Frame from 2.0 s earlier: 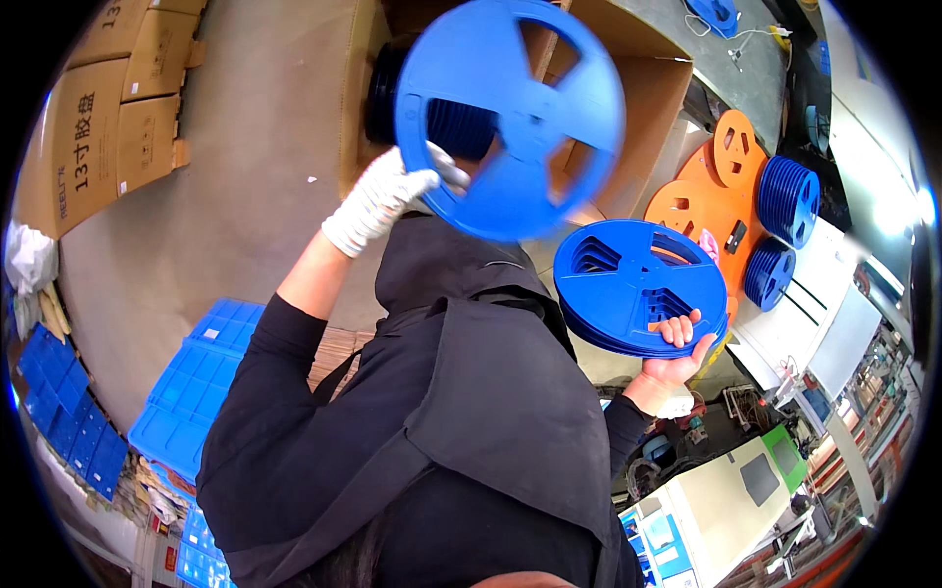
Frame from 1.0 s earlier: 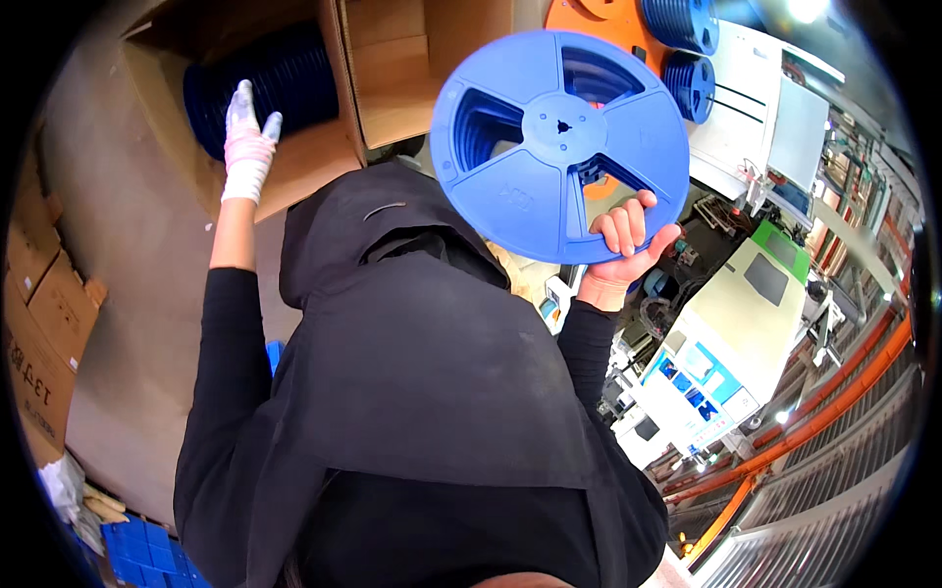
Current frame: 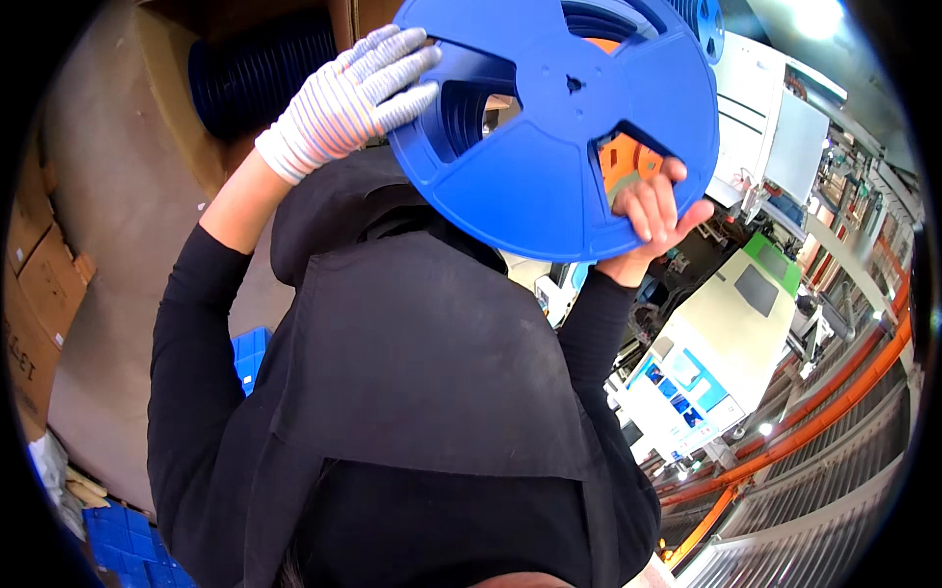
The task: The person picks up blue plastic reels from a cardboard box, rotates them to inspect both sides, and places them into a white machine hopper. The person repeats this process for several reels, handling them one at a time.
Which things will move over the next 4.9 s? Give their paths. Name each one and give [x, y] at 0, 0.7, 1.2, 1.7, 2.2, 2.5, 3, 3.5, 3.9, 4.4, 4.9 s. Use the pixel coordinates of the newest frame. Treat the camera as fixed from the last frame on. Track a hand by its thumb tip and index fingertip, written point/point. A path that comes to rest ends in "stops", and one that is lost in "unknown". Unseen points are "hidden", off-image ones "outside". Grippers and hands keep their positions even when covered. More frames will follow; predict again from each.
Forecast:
stack of blue plastic reels: [567, 100] [575, 156] [553, 131] [550, 129] [547, 117] [485, 86] [480, 124] [484, 115] [488, 115] stops
row of dark blue reels: [259, 73] [259, 73] [259, 73] [259, 73] [259, 73] [259, 73] [258, 54] [264, 60] [263, 62] [255, 73] [264, 71]
blue plastic reel: [562, 91] [409, 10] [393, 15] [377, 16] [344, 38] hidden hidden hidden hidden hidden hidden
left hand: [392, 113]/[434, 84] [313, 124]/[322, 101] [318, 129]/[325, 110] [286, 124]/[300, 101] [349, 126]/[351, 105] [495, 180]/[483, 155] [325, 72]/[319, 56] [335, 64]/[324, 51] [320, 66]/[317, 60] [308, 116]/[303, 106] [257, 79]/[231, 69]
right hand: [710, 209]/[682, 173] [650, 157]/[615, 149] [642, 144]/[604, 136] [632, 136]/[602, 127] [605, 132]/[589, 117] [530, 118]/[520, 103] [556, 141]/[541, 137] [563, 133]/[547, 131] [569, 138]/[552, 133] stops

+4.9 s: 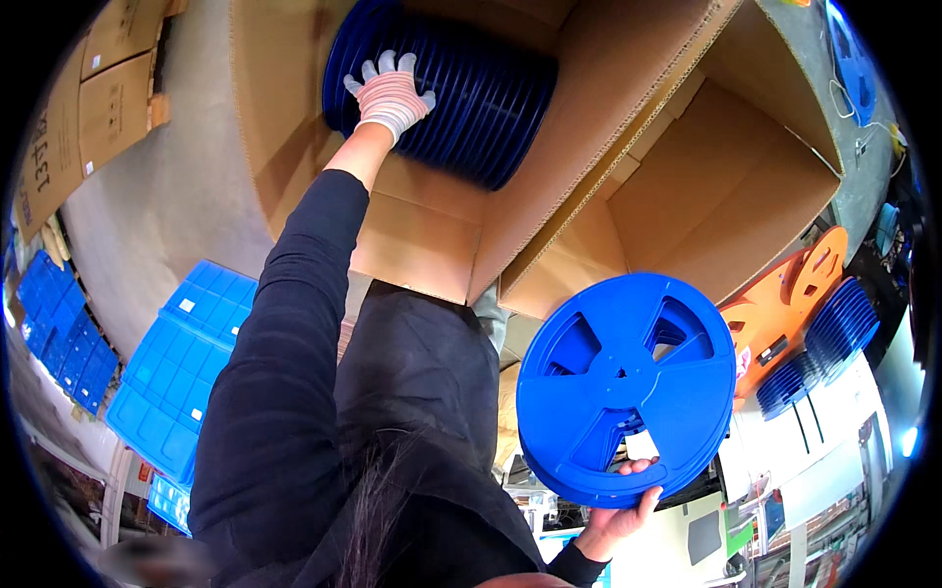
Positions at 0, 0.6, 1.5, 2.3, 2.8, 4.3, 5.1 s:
stack of blue plastic reels: [626, 387] [624, 385] [624, 386] [619, 389] [622, 391] [640, 424] [630, 495]
row of dark blue reels: [440, 97] [439, 95] [439, 97] [438, 96] [441, 94] [451, 183] [451, 183]
blue plastic reel: hidden hidden hidden hidden hidden [658, 416] [648, 471]
left hand: [428, 95]/[407, 56] [385, 107]/[379, 90] [442, 134]/[443, 109] [427, 113]/[430, 102] [416, 144]/[412, 120] [395, 285]/[412, 253] [592, 468]/[648, 382]
right hand: [661, 488]/[657, 458] [660, 487]/[656, 457] [656, 488]/[654, 457] [649, 489]/[647, 459] [652, 490]/[650, 460] [661, 567]/[669, 528] [649, 581]/[661, 528]

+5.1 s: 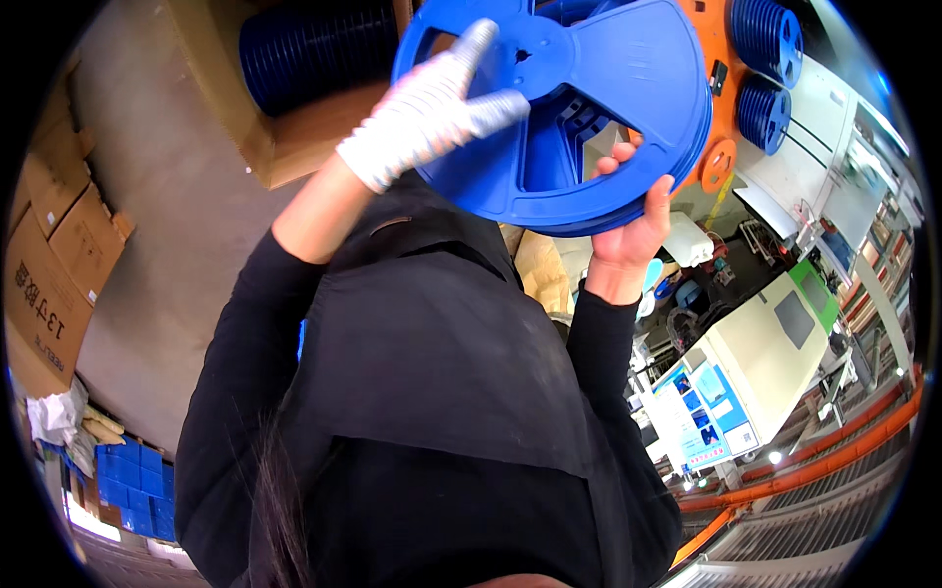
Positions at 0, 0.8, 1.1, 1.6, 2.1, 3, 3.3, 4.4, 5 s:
stack of blue plastic reels: [556, 106] [573, 146] [558, 137] [560, 126] [554, 145] [544, 111] [548, 112] [635, 243] [633, 189]
blue plastic reel: [537, 71] [342, 44] [323, 49] [287, 39] outside hidden hidden hidden hidden
blue plastic reel: hidden hidden hidden hidden hidden [556, 98] [582, 82] [658, 93] [660, 58]
blue plastic reel: hidden hidden hidden hidden hidden hidden hidden [638, 245] [634, 191]
left hand: [506, 103]/[484, 32] [306, 75]/[399, 48] [291, 73]/[380, 42] [303, 39]/[309, 27] outside [319, 60]/[324, 38] [411, 87]/[416, 68] [595, 49]/[610, 42] [519, 62]/[515, 39]
right hand: [670, 183]/[631, 135] [656, 169]/[629, 149] [656, 157]/[628, 136] [627, 171]/[618, 154] [617, 185]/[606, 172] [676, 200]/[655, 168] [673, 196]/[646, 163] [652, 343]/[655, 315] [675, 290]/[671, 262]

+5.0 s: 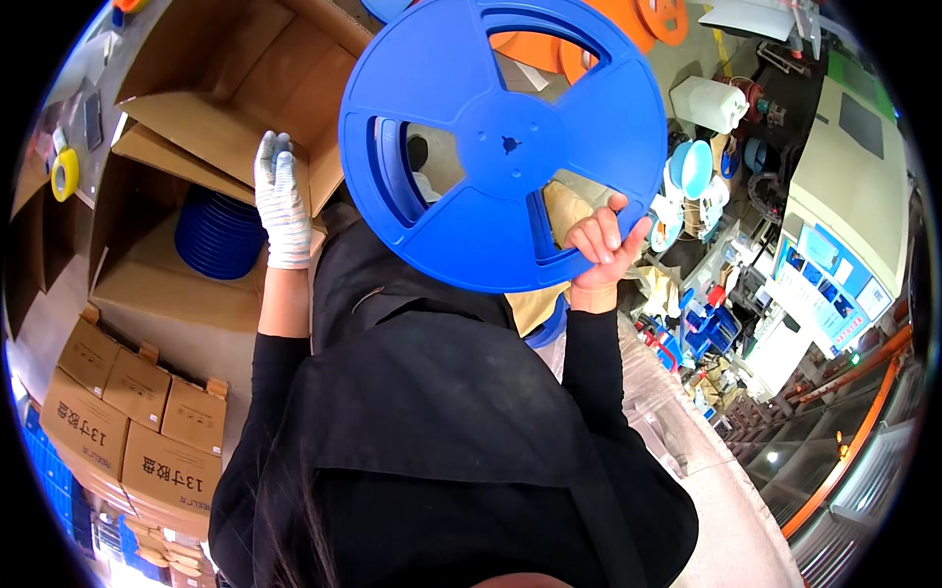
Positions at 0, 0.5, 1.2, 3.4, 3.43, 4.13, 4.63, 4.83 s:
stack of blue plastic reels: [503, 144] [419, 166] [340, 217] [389, 148] [392, 146] [380, 138] [338, 130] [321, 141]
blue plastic reel: [506, 144] [426, 170] [321, 227] [147, 300] [144, 305] [138, 316] [155, 297] [157, 289]
left hand: [285, 154]/[273, 134] [227, 215]/[203, 193] [274, 193]/[250, 150] [145, 330]/[158, 262] [144, 332]/[155, 263] [146, 358]/[150, 278] [161, 321]/[184, 253] [170, 312]/[185, 250]
right hand: [656, 223]/[618, 194] [603, 234]/[562, 216] [528, 256]/[437, 254] [524, 166]/[490, 167] [538, 167]/[499, 165] [566, 173]/[530, 207] [530, 156]/[480, 167] [514, 173]/[455, 188]

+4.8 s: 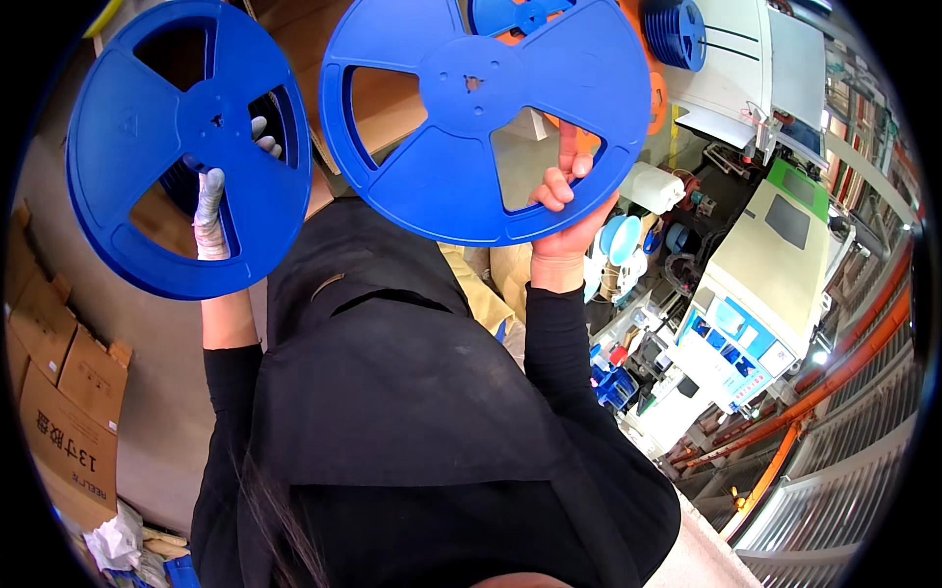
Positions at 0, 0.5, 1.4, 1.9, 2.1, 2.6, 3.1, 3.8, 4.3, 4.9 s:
stack of blue plastic reels: [483, 94] [455, 78] [251, 142] [212, 159] [172, 177] [209, 93] hidden hidden hidden hidden
blue plastic reel: [194, 140] [204, 136] [244, 123] [205, 141] [165, 189] [194, 107] hidden hidden hidden hidden
left hand: [212, 167]/[242, 121] [252, 141]/[249, 106] [209, 170]/[293, 111] [185, 180]/[250, 128] [173, 179]/[194, 152] [204, 91]/[210, 85] [210, 142]/[210, 135] [280, 188]/[287, 184] [337, 240]/[334, 221] unknown
right hand: [619, 177]/[583, 171] [611, 137]/[566, 136] [534, 120]/[524, 94] [487, 120]/[474, 101] [457, 169]/[445, 158] [449, 210]/[439, 206] [451, 283]/[436, 283] [403, 315]/[405, 302] [421, 328]/[408, 316] [417, 198]/[412, 192]

